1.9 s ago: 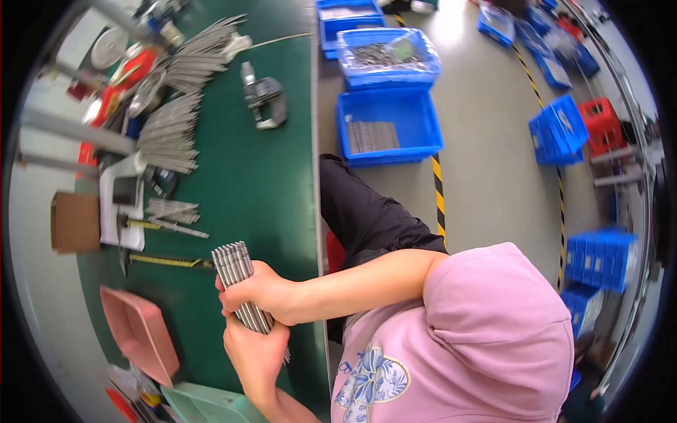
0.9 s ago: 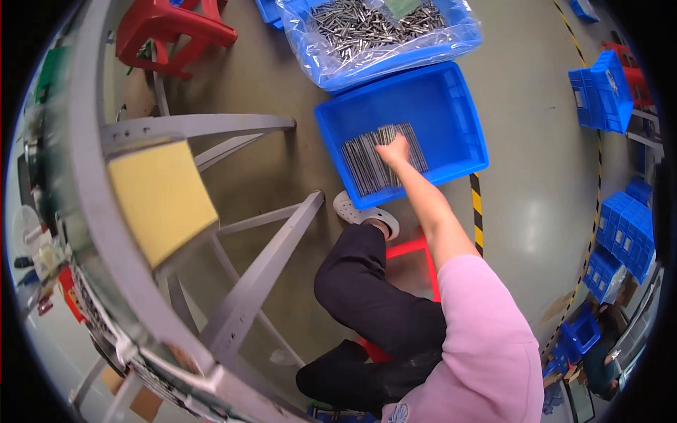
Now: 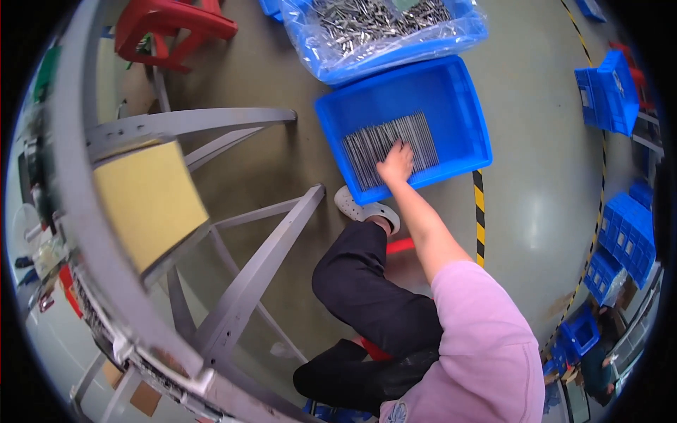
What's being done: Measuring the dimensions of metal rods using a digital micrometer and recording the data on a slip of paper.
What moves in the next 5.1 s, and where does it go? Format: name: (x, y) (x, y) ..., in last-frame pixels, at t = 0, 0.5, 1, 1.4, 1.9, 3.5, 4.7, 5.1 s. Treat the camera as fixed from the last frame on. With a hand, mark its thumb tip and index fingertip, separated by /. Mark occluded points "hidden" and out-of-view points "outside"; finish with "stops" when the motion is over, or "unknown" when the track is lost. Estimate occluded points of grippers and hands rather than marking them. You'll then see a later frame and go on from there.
green paper record slip: hidden (61, 286) (61, 286) (62, 287) (39, 253) outside (293, 422) outside
green paper slip with writing: hidden hidden hidden hidden hidden outside (111, 381) (98, 378)
left hand: (313, 411)/outside (340, 407)/(330, 422) (311, 408)/(289, 410) outside outside outside outside outside
right hand: (383, 160)/(400, 139) (411, 204)/(417, 207) unknown

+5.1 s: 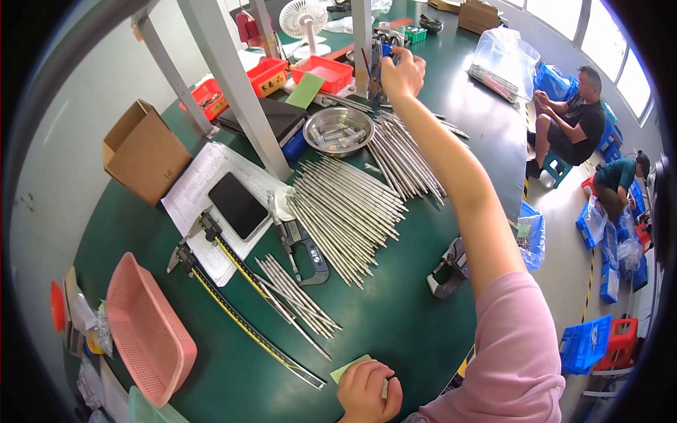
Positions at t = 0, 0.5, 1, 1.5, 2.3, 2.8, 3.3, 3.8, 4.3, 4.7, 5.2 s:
green paper record slip: (354, 372) (353, 378) (340, 384) (370, 382) (356, 368) (373, 373) (368, 390) (358, 394) (357, 395) (354, 398) hidden
black pen: hidden (422, 39) (400, 347) (370, 342) (385, 350) (419, 312) (394, 354) (404, 384) stops
left hand: (390, 378)/(390, 373) (388, 381)/(385, 375) outside/(354, 405) (393, 397)/(378, 388) (399, 394)/(383, 379) (399, 395)/(382, 378) (382, 418)/(369, 406) outside/(366, 410) stops
right hand: (387, 60)/(398, 51) (426, 47)/(427, 38) (372, 357)/(363, 350) (343, 326)/(356, 338) (343, 352)/(360, 348) (360, 313)/(377, 312) (357, 349)/(356, 350) (364, 389)/(374, 388) stops

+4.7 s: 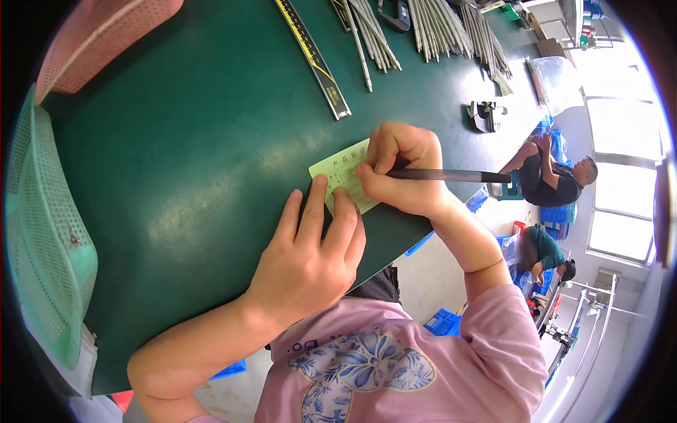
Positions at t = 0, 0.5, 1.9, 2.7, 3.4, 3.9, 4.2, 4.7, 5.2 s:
green paper record slip: (346, 179) hidden (383, 140) (383, 146) (351, 177) (350, 173) (348, 174) (347, 175) (353, 169)
black pen: (432, 174) (432, 177) (455, 113) (474, 130) (436, 171) (440, 171) (437, 171) (438, 178) (452, 146)
right hand: (362, 171)/(393, 171) (360, 170)/(391, 170) (444, 82)/(424, 112) (423, 115)/(423, 118) (372, 164)/(401, 167) (373, 160)/(402, 164) (370, 162)/(399, 167) (374, 163)/(405, 169) (388, 147)/(409, 146)

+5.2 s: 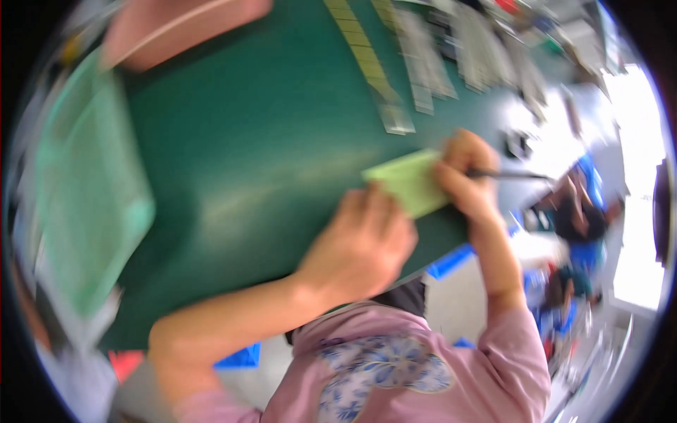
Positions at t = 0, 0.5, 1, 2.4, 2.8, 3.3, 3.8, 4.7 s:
green paper record slip: (407, 184) (427, 173) (432, 151) (395, 181) (395, 180) (394, 180) (395, 182) (438, 158)
black pen: (495, 174) (502, 152) (506, 131) (469, 200) (468, 199) (469, 217) (468, 209) (509, 173)
left hand: (397, 247)/(396, 221) (420, 233)/(417, 204) (430, 221)/(431, 183) (388, 247)/(385, 225) (389, 246)/(386, 224) (386, 252)/(384, 224) (389, 250)/(383, 226) (454, 225)/(446, 189)
right hand: (439, 169)/(458, 171) (452, 137)/(469, 148) (467, 101)/(470, 123) (412, 189)/(438, 193) (410, 185)/(438, 190) (413, 193)/(442, 202) (410, 193)/(439, 200) (458, 151)/(479, 163)

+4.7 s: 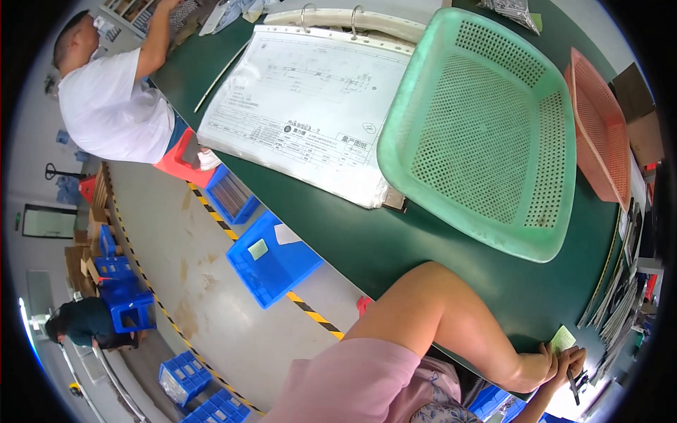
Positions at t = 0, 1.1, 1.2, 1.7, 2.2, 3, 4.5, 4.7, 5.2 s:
green paper record slip: (562, 343) (559, 348) (559, 350) (549, 337) (550, 334) (550, 333) hidden (549, 334) (550, 334)
black pen: (571, 381) (568, 384) (571, 389) (556, 380) (554, 381) (554, 380) (552, 383) (554, 383) (560, 380)
left hand: (531, 382)/(547, 361) (523, 387)/(540, 368) (524, 387)/(540, 368) (519, 367)/(527, 355) stops
right hand: (568, 348)/(566, 363) (562, 355)/(564, 365) (561, 357)/(563, 368) (549, 350)/(552, 363) (548, 349)/(553, 364) (548, 349)/(554, 363) (548, 352)/(552, 366) (550, 352)/(553, 367) (555, 350)/(558, 363)

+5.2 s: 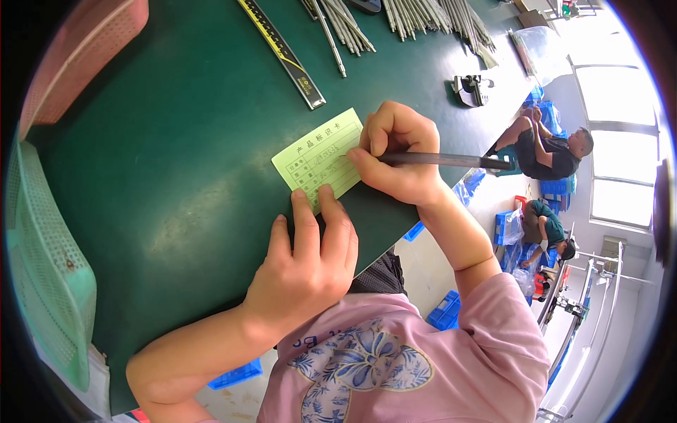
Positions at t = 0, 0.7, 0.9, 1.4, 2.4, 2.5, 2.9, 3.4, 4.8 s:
black pen: (426, 159) (424, 175) (426, 175) (427, 166) (425, 168) (427, 169) (427, 167) (425, 169) (432, 164)

